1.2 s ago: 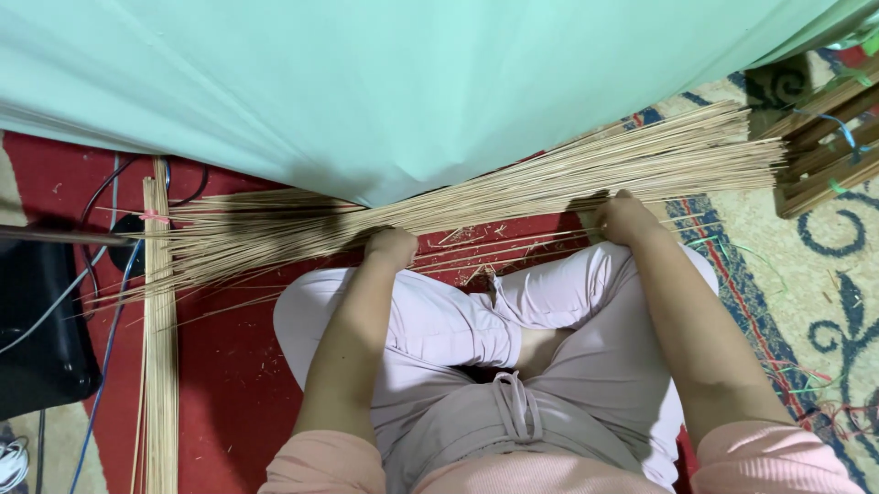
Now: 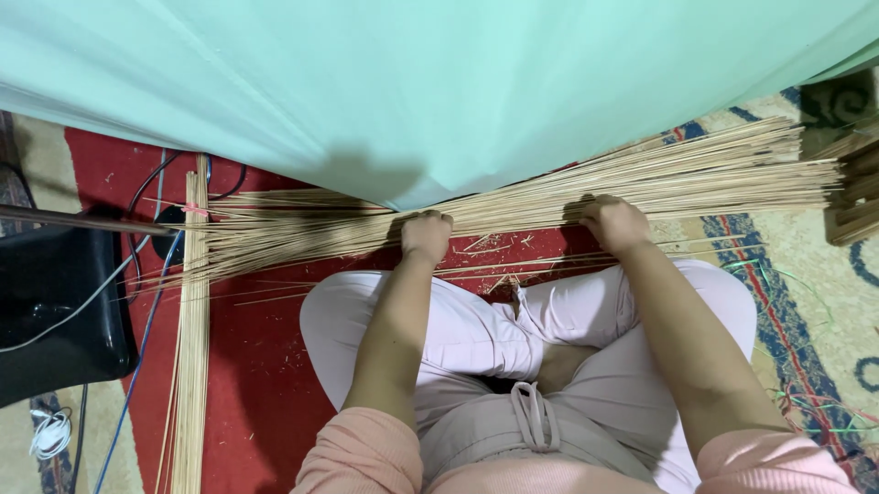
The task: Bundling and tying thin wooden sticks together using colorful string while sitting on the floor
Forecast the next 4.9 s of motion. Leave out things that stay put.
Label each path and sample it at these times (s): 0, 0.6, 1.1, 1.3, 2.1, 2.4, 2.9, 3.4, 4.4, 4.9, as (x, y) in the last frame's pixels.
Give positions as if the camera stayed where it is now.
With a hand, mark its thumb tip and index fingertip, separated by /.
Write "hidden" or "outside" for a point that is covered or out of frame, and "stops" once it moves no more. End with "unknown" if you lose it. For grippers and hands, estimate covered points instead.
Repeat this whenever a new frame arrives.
thin wooden stick: hidden (479, 213) (462, 227) (452, 223) (431, 232) (431, 226) (446, 227) (469, 230) (463, 259) (472, 268)
left hand: (440, 233)/(442, 225) (450, 221)/(449, 217) (449, 233)/(445, 231) (434, 229)/(426, 224) (445, 231)/(424, 244) (429, 220)/(411, 236) (449, 234)/(424, 239) (404, 239)/(398, 241) (442, 260)/(437, 263) (434, 257)/(431, 253)
right hand: (584, 223)/(586, 219) (585, 213)/(583, 200) (576, 224)/(573, 217) (596, 220)/(594, 212) (585, 223)/(594, 218) (626, 222)/(625, 215) (622, 219)/(622, 213) (686, 229)/(684, 219) (579, 255)/(568, 247) (561, 261)/(559, 255)

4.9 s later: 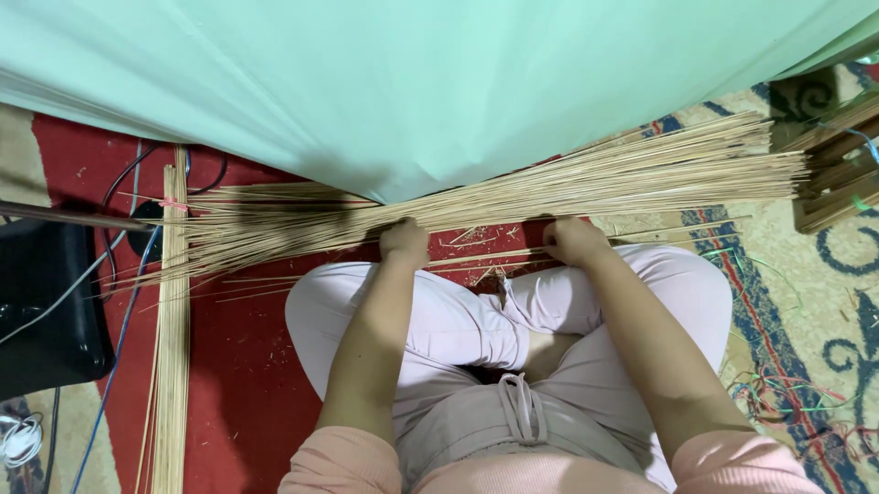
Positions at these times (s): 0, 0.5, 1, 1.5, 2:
thin wooden stick: hidden hidden (448, 214) (416, 210) (438, 205)
left hand: (422, 248)/(418, 244) (438, 219)/(441, 219) (454, 220)/(448, 218) (437, 219)/(421, 218) (376, 211)/(366, 206)
right hand: (547, 251)/(545, 244) (541, 214)/(541, 203) (528, 208)/(533, 205) (551, 209)/(552, 204) (643, 198)/(637, 191)

